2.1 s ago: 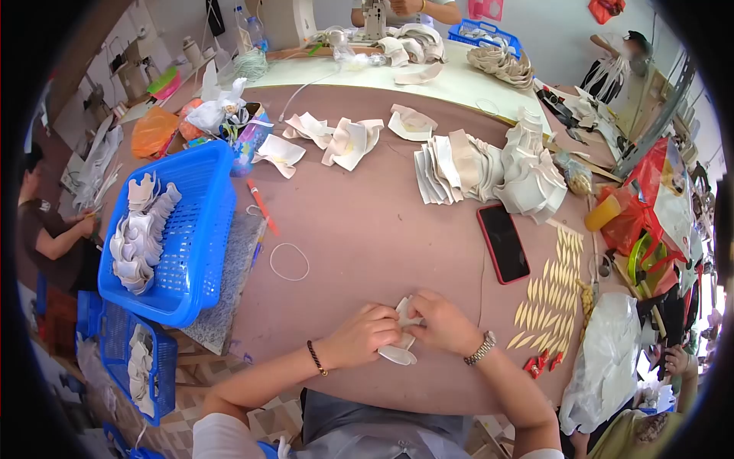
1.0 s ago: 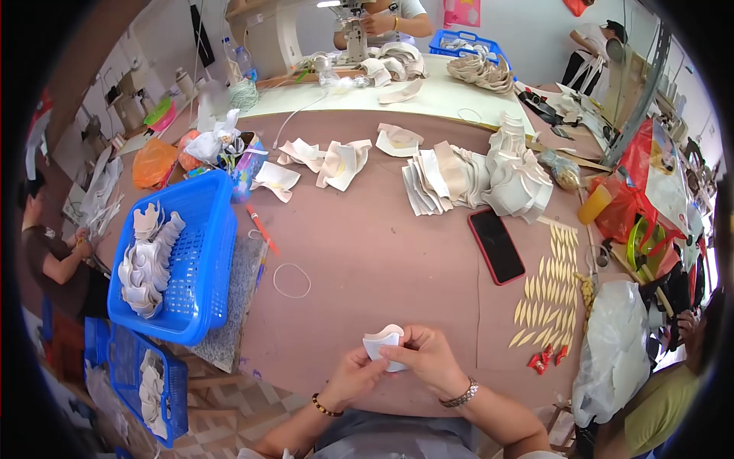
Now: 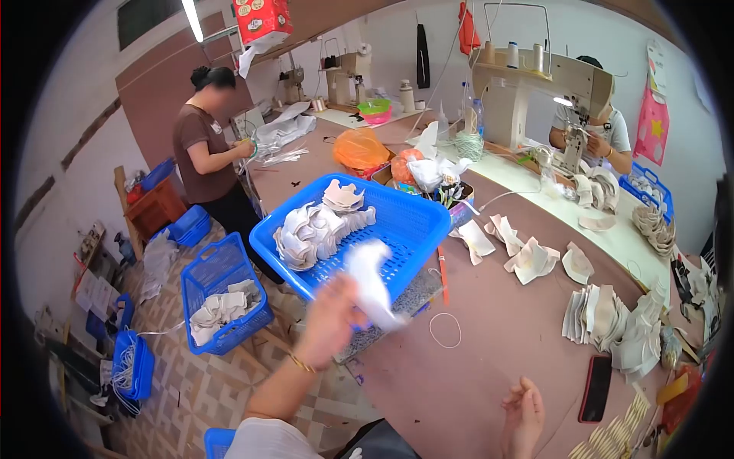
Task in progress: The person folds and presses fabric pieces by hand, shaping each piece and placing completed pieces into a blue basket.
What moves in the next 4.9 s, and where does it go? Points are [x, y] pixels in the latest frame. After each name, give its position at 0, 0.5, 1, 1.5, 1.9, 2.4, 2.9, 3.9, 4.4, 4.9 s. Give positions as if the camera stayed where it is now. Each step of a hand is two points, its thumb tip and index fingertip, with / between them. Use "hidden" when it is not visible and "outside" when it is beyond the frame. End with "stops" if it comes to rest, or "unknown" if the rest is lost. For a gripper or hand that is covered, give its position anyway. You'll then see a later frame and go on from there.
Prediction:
white and beige fabric piece: [373, 285] [295, 240] hidden hidden hidden hidden hidden hidden hidden hidden
white and beige fabric piece: [577, 263] [577, 263] [577, 263] [565, 262] [552, 323] [545, 411] [531, 413] [520, 411] stops
white and beige fabric piece: [532, 260] [532, 260] [532, 260] [533, 264] [489, 346] stops
white and beige fabric piece: hidden hidden hidden hidden [485, 368] [508, 377] stops
white and beige fabric piece: [507, 234] [507, 234] [507, 234] [522, 241] [502, 306] [495, 307] stops
white and beige fabric piece: [494, 227] [494, 227] [494, 227] [511, 235] [509, 280] [472, 281] stops
white and beige fabric piece: [473, 240] [473, 240] [473, 240] [493, 236] [473, 274] [439, 290] stops
left hand: [350, 281]/[359, 282] [289, 228]/[267, 216] [507, 265]/[497, 235] [525, 267]/[518, 254] [488, 327]/[494, 301] [530, 424]/[535, 403] [511, 425]/[519, 420] [522, 424]/[523, 420] stops
right hand: [530, 392]/[524, 378] [510, 365]/[511, 361] [555, 280]/[561, 263] [542, 283]/[547, 269] [535, 364]/[542, 349] [545, 428]/[564, 405] [528, 439]/[529, 429] [523, 434]/[525, 434] [528, 432]/[519, 442] [509, 448]/[522, 434]

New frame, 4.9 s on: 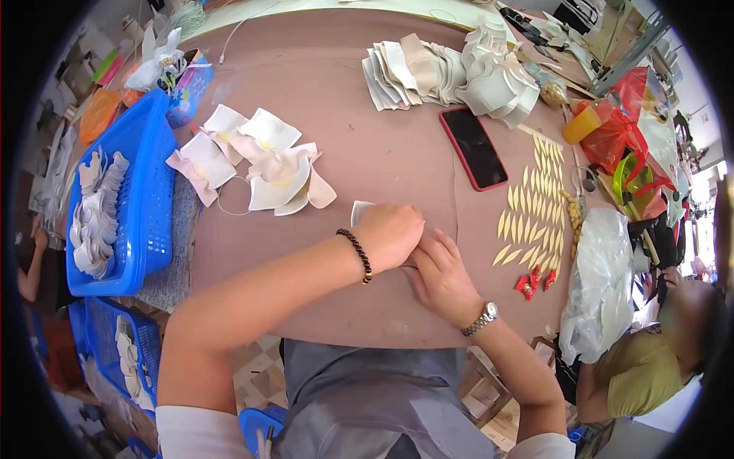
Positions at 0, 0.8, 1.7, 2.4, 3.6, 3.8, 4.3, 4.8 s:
left hand: [402, 238]/[404, 231] [378, 239]/[378, 228] [362, 238]/[365, 231] [365, 234]/[360, 226] [350, 232]/[344, 224] [348, 233]/[340, 225] [342, 236]/[327, 228] [345, 266]/[355, 252]
right hand: [412, 272]/[410, 248] [408, 269]/[399, 242] [404, 264]/[390, 245] [393, 267]/[379, 246] [380, 260]/[366, 241] [376, 257]/[365, 239] [373, 256]/[363, 233] [384, 257]/[373, 241]

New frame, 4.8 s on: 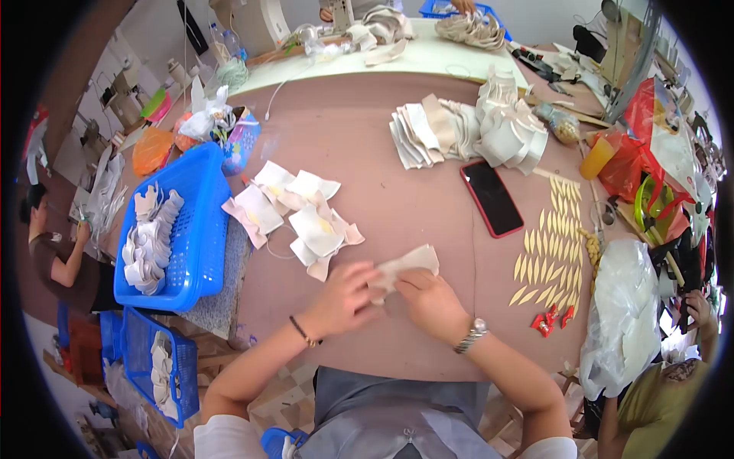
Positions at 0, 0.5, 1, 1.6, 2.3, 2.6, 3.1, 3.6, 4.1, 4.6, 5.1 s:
white and beige fabric piece: [404, 270] [413, 317] [376, 301] [363, 303] [355, 299] [332, 302] [133, 269] hidden hidden hidden hidden
white and beige fabric piece: [321, 229] [321, 229] [321, 229] [321, 229] [321, 229] [321, 229] [321, 229] [318, 229] [389, 216] [411, 244] [384, 270]
white and beige fabric piece: [311, 256] [311, 256] [311, 256] [311, 256] [311, 256] [311, 256] [311, 256] [311, 256] [372, 250] [342, 221] [342, 221]
left hand: [374, 305]/[382, 293] [394, 339]/[414, 330] [362, 307]/[376, 294] [347, 309]/[360, 295] [362, 317]/[371, 302] [329, 324]/[336, 308] [119, 265]/[117, 269] [267, 285]/[252, 269] [347, 264]/[336, 241] [317, 219]/[306, 177] unknown
right hand: [408, 298]/[398, 284] [420, 306]/[430, 286] [424, 311]/[414, 305] [404, 303]/[401, 316] [361, 295]/[364, 299] [340, 278]/[336, 281] [373, 259]/[369, 263] [349, 234]/[348, 223] [410, 239]/[408, 242] [425, 270]/[425, 273] [404, 293]/[405, 295]

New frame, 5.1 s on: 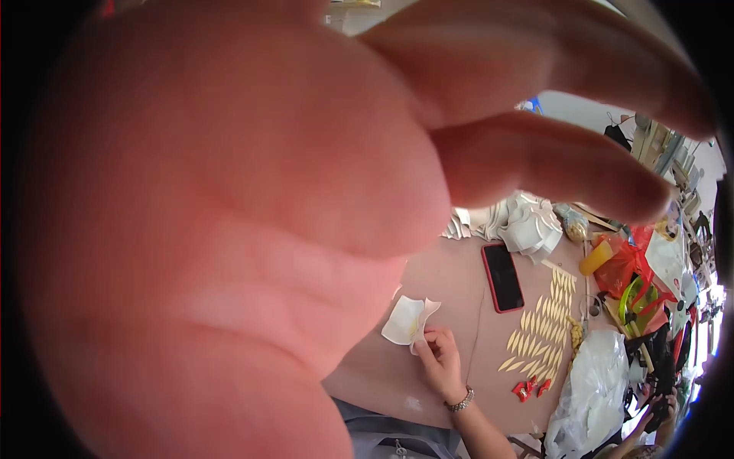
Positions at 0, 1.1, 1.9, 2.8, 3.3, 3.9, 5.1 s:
white and beige fabric piece: [408, 320] [418, 322] [422, 325] [421, 319] [425, 317] [426, 315] [425, 310]
left hand: outside/[149, 47] [411, 344]/[434, 326] [425, 338]/[428, 335] [429, 335]/[436, 329] [433, 333]/[435, 327] [422, 327]/[421, 328] [410, 321]/[416, 317]
right hand: [419, 343]/[419, 345] [429, 352]/[425, 338] [438, 352]/[436, 344] [438, 340]/[442, 349] [438, 359]/[441, 349] [432, 359]/[435, 338] [428, 348]/[424, 334]

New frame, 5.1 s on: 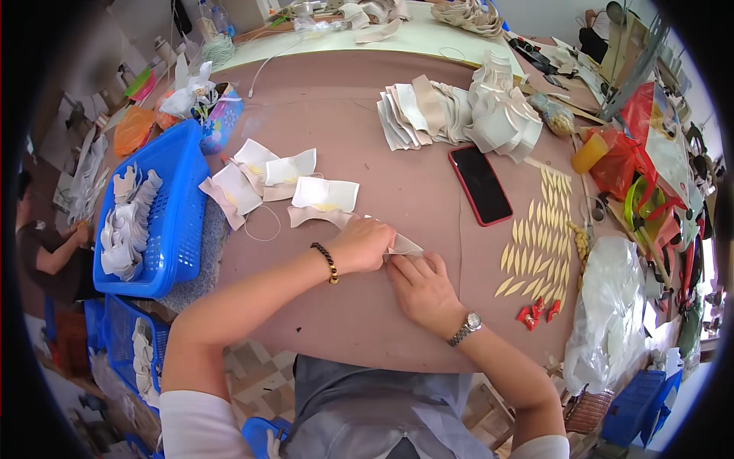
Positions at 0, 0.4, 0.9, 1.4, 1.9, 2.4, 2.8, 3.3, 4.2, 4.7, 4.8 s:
white and beige fabric piece: [390, 239] [396, 240] [398, 241] [399, 244] [397, 243] [399, 246] [394, 243] [394, 241] [386, 239] [406, 274] [403, 272]
left hand: [378, 254]/[383, 248] [384, 257]/[386, 252] [377, 245]/[377, 245] [383, 249]/[379, 244] [379, 254]/[377, 248] [377, 250]/[377, 244] [376, 247]/[369, 239] [368, 248]/[362, 242] [357, 251]/[339, 245] [389, 312]/[403, 295] [385, 302]/[403, 289]
right hand: [402, 283]/[394, 267] [401, 286]/[394, 268] [402, 284]/[390, 264] [398, 288]/[390, 264] [398, 285]/[391, 264] [389, 284]/[386, 261] [389, 282]/[385, 257] [388, 278]/[382, 253] [382, 275]/[380, 250] [411, 291]/[407, 287] [413, 284]/[412, 280]

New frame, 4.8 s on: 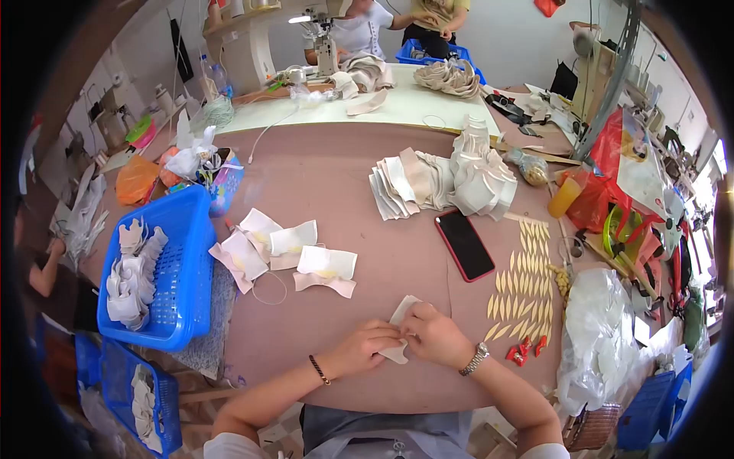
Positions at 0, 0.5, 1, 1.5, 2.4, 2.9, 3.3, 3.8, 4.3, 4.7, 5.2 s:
white and beige fabric piece: [400, 328] [401, 326] [385, 317] [378, 328] [357, 344] [367, 350] [340, 338] [326, 324] [316, 313] [238, 307] [122, 271]
left hand: [386, 355]/[401, 343] [381, 347]/[401, 336] [388, 331]/[393, 322] [380, 349]/[382, 337] [349, 363]/[357, 344] [359, 371]/[365, 356] [335, 355]/[346, 343] [302, 327]/[319, 326] [295, 318]/[316, 313] [240, 324]/[248, 315] [111, 258]/[109, 262]
right hand: [410, 338]/[409, 334] [404, 319]/[414, 304] [402, 317]/[401, 313] [375, 336]/[372, 329] [378, 329]/[360, 333] [369, 336]/[359, 345] [363, 329]/[359, 342] [352, 363]/[349, 353] [351, 344]/[357, 334] [343, 349]/[357, 346] [340, 359]/[350, 355]

